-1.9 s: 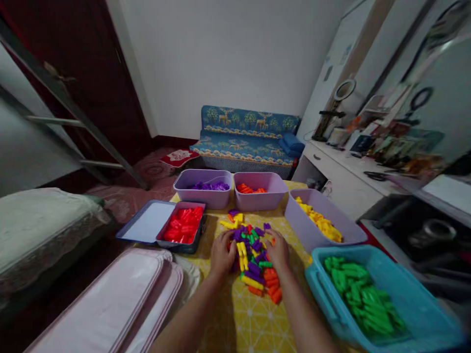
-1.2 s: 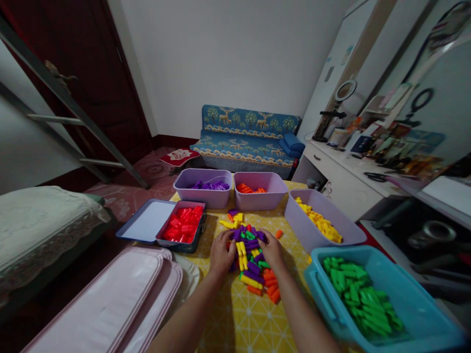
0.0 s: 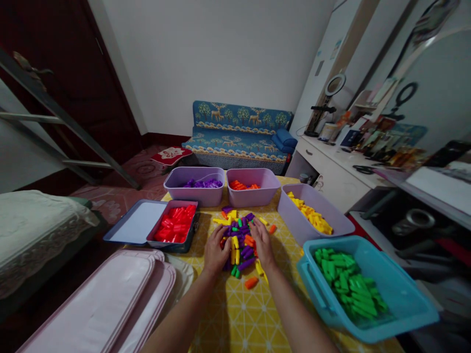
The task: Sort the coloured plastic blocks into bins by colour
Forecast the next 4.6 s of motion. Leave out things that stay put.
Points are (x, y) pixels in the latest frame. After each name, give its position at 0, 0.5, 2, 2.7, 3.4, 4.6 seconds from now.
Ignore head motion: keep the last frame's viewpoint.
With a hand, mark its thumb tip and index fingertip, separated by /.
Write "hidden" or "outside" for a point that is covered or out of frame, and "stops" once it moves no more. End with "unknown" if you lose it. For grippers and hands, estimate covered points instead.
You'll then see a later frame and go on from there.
left hand: (228, 238)/(230, 227) (228, 239)/(231, 228) (250, 241)/(252, 239) (236, 202)/(234, 190) (228, 253)/(234, 238) (221, 230)/(220, 221)
right hand: (255, 227)/(254, 218) (268, 239)/(263, 234) (263, 241)/(261, 228) (260, 240)/(262, 228) unknown

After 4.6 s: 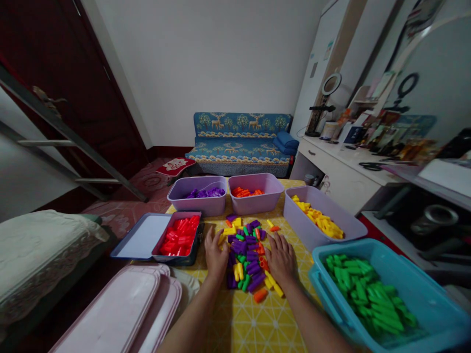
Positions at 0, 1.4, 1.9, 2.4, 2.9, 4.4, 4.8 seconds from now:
bunch of yellow blocks: (228, 231) (226, 232) (229, 231) (226, 232) (229, 236) (255, 215) hidden
left hand: (225, 240)/(224, 231) (223, 235)/(221, 224) (225, 239)/(229, 230) (224, 232)/(226, 228) (233, 243)/(234, 231) (259, 199)/(258, 204) (257, 205)/(254, 198)

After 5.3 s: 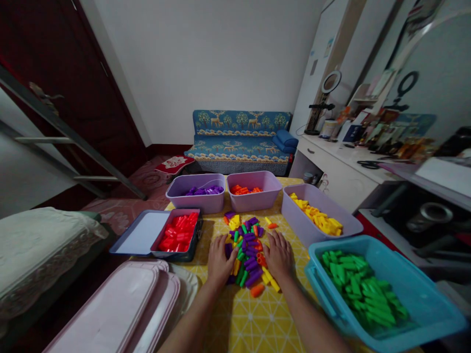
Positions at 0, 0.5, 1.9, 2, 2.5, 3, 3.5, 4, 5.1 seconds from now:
left hand: (236, 249)/(229, 236) (234, 223)/(234, 218) (227, 242)/(227, 235) (223, 233)/(225, 229) (217, 243)/(221, 235) (221, 242)/(223, 234) (228, 244)/(227, 232) stops
right hand: (266, 245)/(268, 234) (266, 245)/(268, 234) (266, 245)/(267, 234) (266, 244)/(267, 234) (266, 246)/(268, 234) (267, 228)/(263, 222) (268, 223)/(267, 216) (259, 213)/(259, 209) (251, 232)/(250, 229)

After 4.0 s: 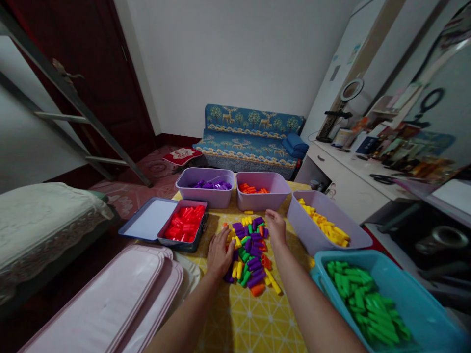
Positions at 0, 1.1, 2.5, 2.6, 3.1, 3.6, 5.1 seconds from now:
right hand: (266, 214)/(266, 210) (257, 232)/(255, 228) (229, 198)/(229, 189) (239, 207)/(238, 201) (257, 256)/(258, 241) (262, 243)/(260, 234) (357, 260)/(343, 246)

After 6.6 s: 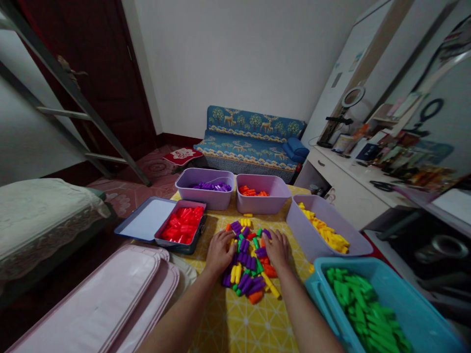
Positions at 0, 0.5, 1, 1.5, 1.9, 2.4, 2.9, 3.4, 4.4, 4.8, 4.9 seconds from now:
left hand: (235, 243)/(238, 237) (234, 243)/(238, 237) (234, 249)/(248, 242) (246, 249)/(250, 246) (244, 237)/(249, 231) unknown
right hand: (264, 234)/(265, 230) (275, 245)/(269, 236) stops

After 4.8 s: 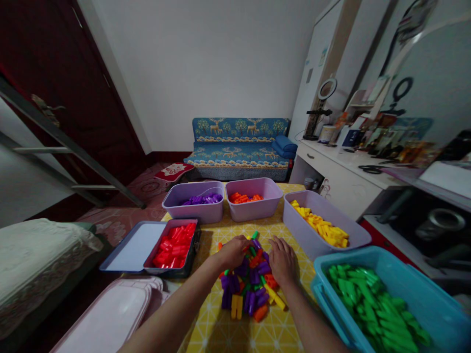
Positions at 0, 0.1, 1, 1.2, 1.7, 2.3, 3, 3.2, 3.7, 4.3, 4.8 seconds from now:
yellow plastic block: hidden hidden (276, 241) (300, 224) hidden hidden hidden hidden hidden hidden hidden
orange plastic block: hidden hidden hidden hidden hidden (258, 258) (258, 258) (258, 258) (252, 255) (250, 252) (252, 230)
left hand: (240, 252)/(256, 248) (237, 253)/(254, 245) (274, 238)/(273, 236) (300, 223)/(296, 215) (230, 257)/(227, 242) (223, 252)/(224, 242) (225, 254)/(229, 247) stops
right hand: (274, 250)/(269, 240) (274, 250)/(269, 240) (273, 250)/(271, 242) (275, 250)/(271, 243) (274, 251)/(269, 240) (274, 251)/(269, 240) (270, 263)/(268, 256) (259, 260)/(259, 252) (252, 258)/(247, 250) (249, 252)/(252, 243) (249, 230)/(252, 225)

